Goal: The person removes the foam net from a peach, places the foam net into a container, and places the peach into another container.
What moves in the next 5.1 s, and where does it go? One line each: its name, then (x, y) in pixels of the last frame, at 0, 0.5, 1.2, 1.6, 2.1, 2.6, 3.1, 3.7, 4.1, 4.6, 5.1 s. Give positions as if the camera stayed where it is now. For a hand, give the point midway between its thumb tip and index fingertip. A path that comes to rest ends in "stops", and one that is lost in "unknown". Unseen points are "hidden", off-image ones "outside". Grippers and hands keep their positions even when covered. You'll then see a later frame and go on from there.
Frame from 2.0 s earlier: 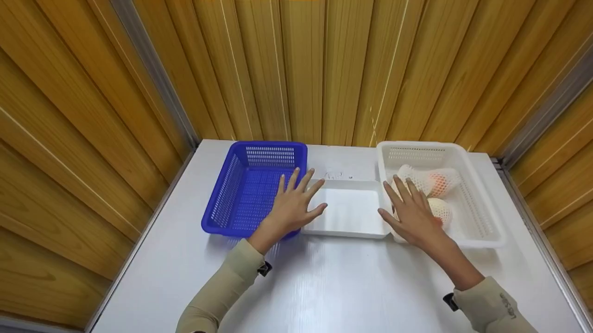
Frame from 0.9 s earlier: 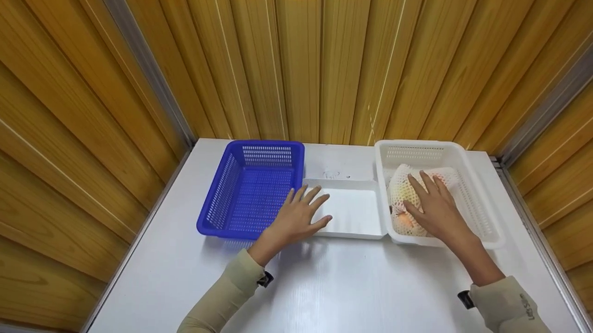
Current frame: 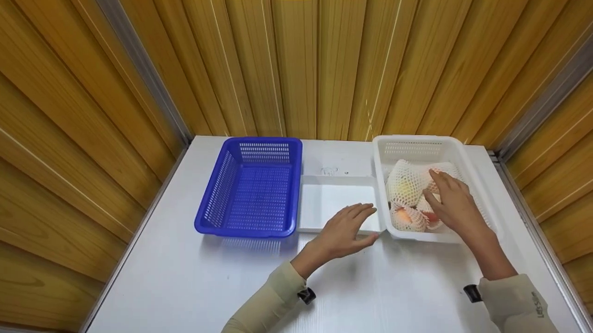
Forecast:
yellow-pink peach: (429, 211) (429, 211) (429, 211) (427, 209) (428, 207) (432, 205) (437, 199) (433, 192) (414, 193) (382, 200) (362, 207)
white foam net: (427, 206) (427, 206) (427, 206) (427, 205) (427, 201) (430, 200) (436, 198) (432, 192) (413, 193) (379, 201) (358, 208)
left hand: (383, 224) (393, 215) (396, 212) (398, 214) (398, 214) (397, 215) (397, 215) (394, 215) (378, 209) (355, 208) (340, 215)
right hand: (433, 184) (437, 190) (439, 194) (438, 198) (430, 198) (434, 198) (444, 192) (436, 185) (416, 189) (386, 196) (365, 203)

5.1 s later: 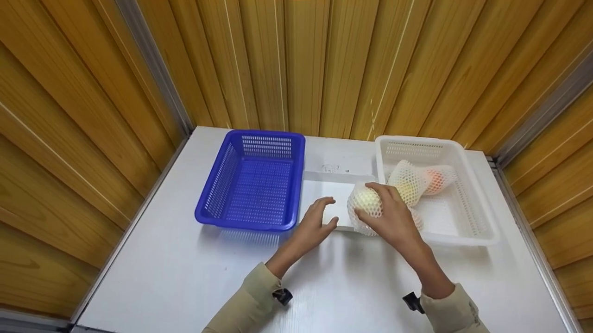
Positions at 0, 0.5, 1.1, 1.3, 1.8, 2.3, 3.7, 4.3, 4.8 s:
yellow-pink peach: (367, 203) (350, 220) (345, 235) (342, 239) (342, 237) (341, 233) (344, 239) (341, 240) (341, 229)
white foam net: (363, 204) (347, 221) (343, 236) (341, 240) (339, 237) (339, 233) (340, 238) (338, 239) (338, 228)
left hand: (341, 212) (328, 216) (321, 235) (317, 240) (316, 238) (318, 234) (320, 231) (321, 230) (327, 227)
right hand: (367, 201) (350, 218) (344, 235) (341, 239) (341, 240) (340, 236) (346, 238) (344, 243) (345, 233)

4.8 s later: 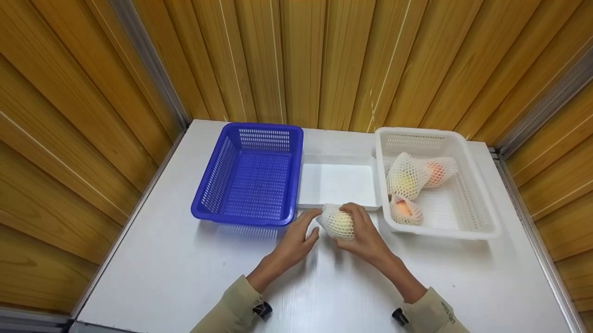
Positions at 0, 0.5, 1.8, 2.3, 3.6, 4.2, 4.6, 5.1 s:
yellow-pink peach: (340, 224) (342, 214) (329, 204) (324, 198) (311, 195) (296, 186) (286, 186) (272, 182)
white foam net: (336, 222) (338, 212) (328, 204) (327, 198) (327, 198) (333, 190) stops
left hand: (326, 222) (323, 217) (327, 212) (328, 204) (316, 202) (303, 193) (293, 193) (280, 188)
right hand: (344, 228) (342, 219) (334, 210) (333, 204) (337, 202) (346, 193) stops

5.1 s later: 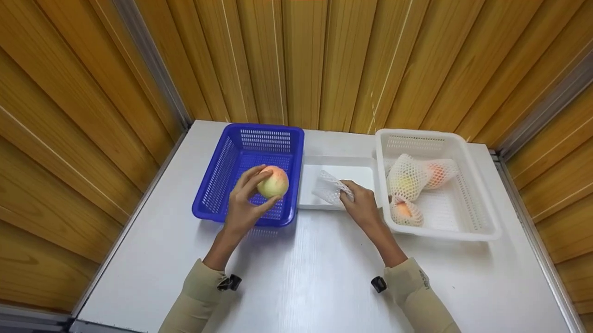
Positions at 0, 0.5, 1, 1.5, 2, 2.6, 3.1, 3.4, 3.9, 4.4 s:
yellow-pink peach: (272, 182) (262, 177) (256, 168) (251, 160) (248, 159) (247, 156) (242, 165) (245, 167) (254, 164) (251, 165)
white foam net: (330, 188) (329, 185) (326, 184) (326, 177) (321, 172) (317, 185) stops
left hand: (281, 189) (271, 181) (264, 170) (261, 161) (257, 160) (256, 157) (253, 164) (255, 167) (265, 164) (260, 164)
right hand: (345, 190) (343, 186) (341, 183) (337, 178) (330, 172) (317, 199) (316, 204) (317, 201) stops

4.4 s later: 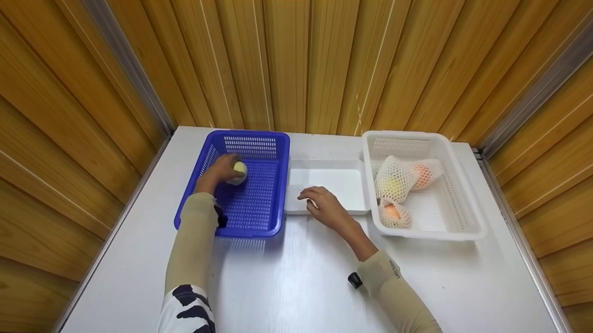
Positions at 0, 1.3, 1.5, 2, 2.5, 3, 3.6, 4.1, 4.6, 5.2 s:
left hand: (246, 170) (292, 192) (309, 201) (339, 222) (353, 227) (373, 216) (383, 209) stops
right hand: (308, 203) (375, 194) (383, 200) (389, 206) (391, 216) (393, 216) (391, 215) (392, 213) (397, 208) (396, 210)

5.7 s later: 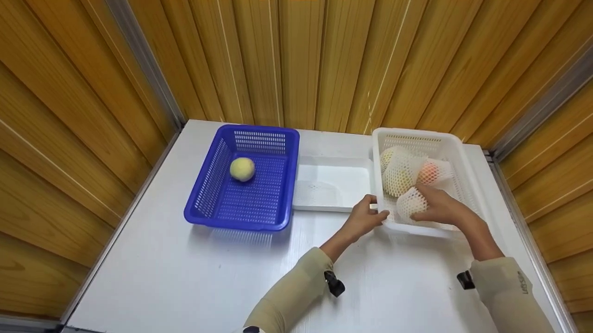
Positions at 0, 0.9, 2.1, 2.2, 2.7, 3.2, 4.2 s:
orange-pink peach in foam net: (411, 204) (401, 205) (404, 183) (402, 181) (393, 180) (378, 187) (335, 219)
left hand: (391, 210) (392, 210) (389, 210) (389, 209) (376, 204) (357, 205) (323, 218)
right hand: (414, 204) (404, 209) (409, 187) (408, 184) (398, 184) (381, 190) (338, 222)

